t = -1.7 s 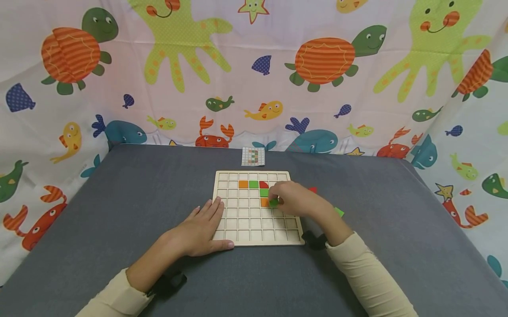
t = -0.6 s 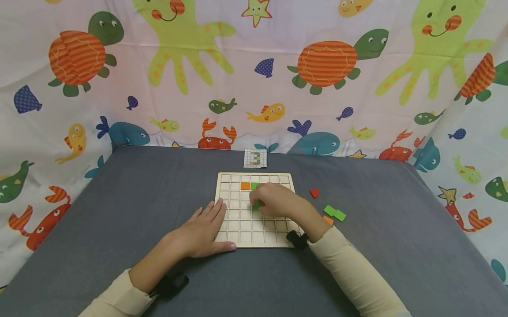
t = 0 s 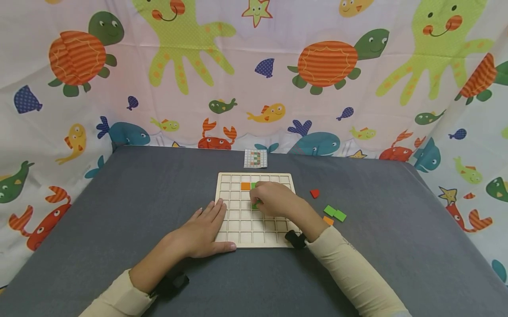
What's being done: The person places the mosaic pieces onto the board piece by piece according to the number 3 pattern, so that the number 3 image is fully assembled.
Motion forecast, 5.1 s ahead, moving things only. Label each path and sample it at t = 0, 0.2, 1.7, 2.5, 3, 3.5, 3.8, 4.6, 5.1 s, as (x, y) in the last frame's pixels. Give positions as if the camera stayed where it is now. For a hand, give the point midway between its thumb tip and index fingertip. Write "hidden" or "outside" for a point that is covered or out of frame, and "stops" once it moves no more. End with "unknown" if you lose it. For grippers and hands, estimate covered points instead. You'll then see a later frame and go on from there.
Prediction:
green square tile: (329, 210) (329, 210) hidden (318, 209) (305, 210) (298, 210) (293, 211) (283, 214) (274, 216)
right hand: (258, 204) (257, 205) (317, 208) (321, 210) (309, 213) (298, 213) (291, 213) (286, 216) (280, 219)

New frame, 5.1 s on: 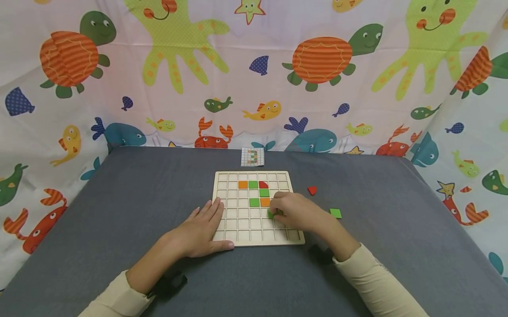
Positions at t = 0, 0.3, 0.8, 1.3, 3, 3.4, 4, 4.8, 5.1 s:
right hand: (277, 217) (274, 218) (269, 222) (267, 226) (268, 227) (269, 226) (271, 223) (312, 193) (312, 195)

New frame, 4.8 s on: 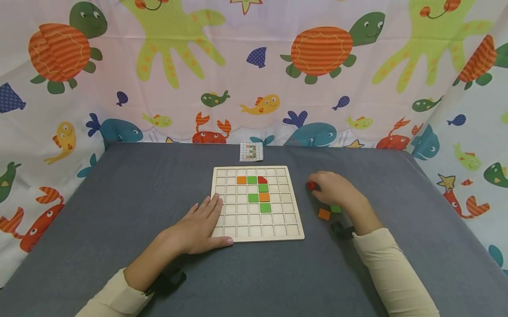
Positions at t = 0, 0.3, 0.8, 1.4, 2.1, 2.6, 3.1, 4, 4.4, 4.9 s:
red quarter-circle tile: (311, 186) (313, 188) (312, 191) (302, 201) (291, 210) (279, 215) (270, 217) (266, 219) stops
right hand: (312, 189) (312, 191) (312, 194) (303, 205) (294, 214) (281, 219) (273, 222) (270, 219) (276, 222) (319, 212)

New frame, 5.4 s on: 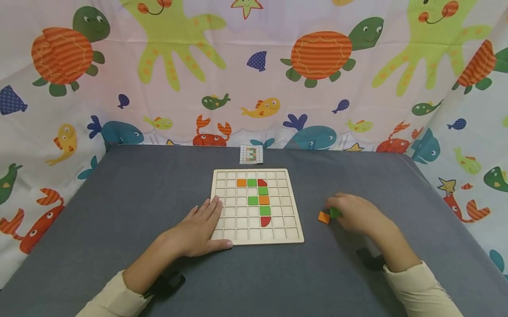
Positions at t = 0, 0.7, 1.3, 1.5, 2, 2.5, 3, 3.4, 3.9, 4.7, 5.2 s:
green square tile: (335, 212) (325, 213) (303, 212) (297, 212) (278, 213) (267, 215) (258, 220) (254, 222) stops
right hand: (332, 214) (323, 215) (301, 212) (295, 212) (278, 214) (269, 218) (263, 221) (260, 223) (260, 226) (302, 221) (317, 218)

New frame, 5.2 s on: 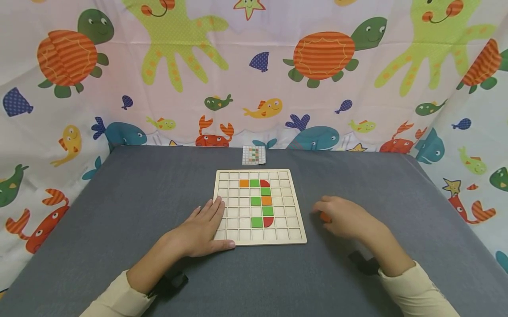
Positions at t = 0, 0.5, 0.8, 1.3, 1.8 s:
orange square tile: (325, 217) (324, 217) (318, 217) (297, 216) hidden
right hand: (319, 219) (324, 220) (317, 220) (294, 220) unknown

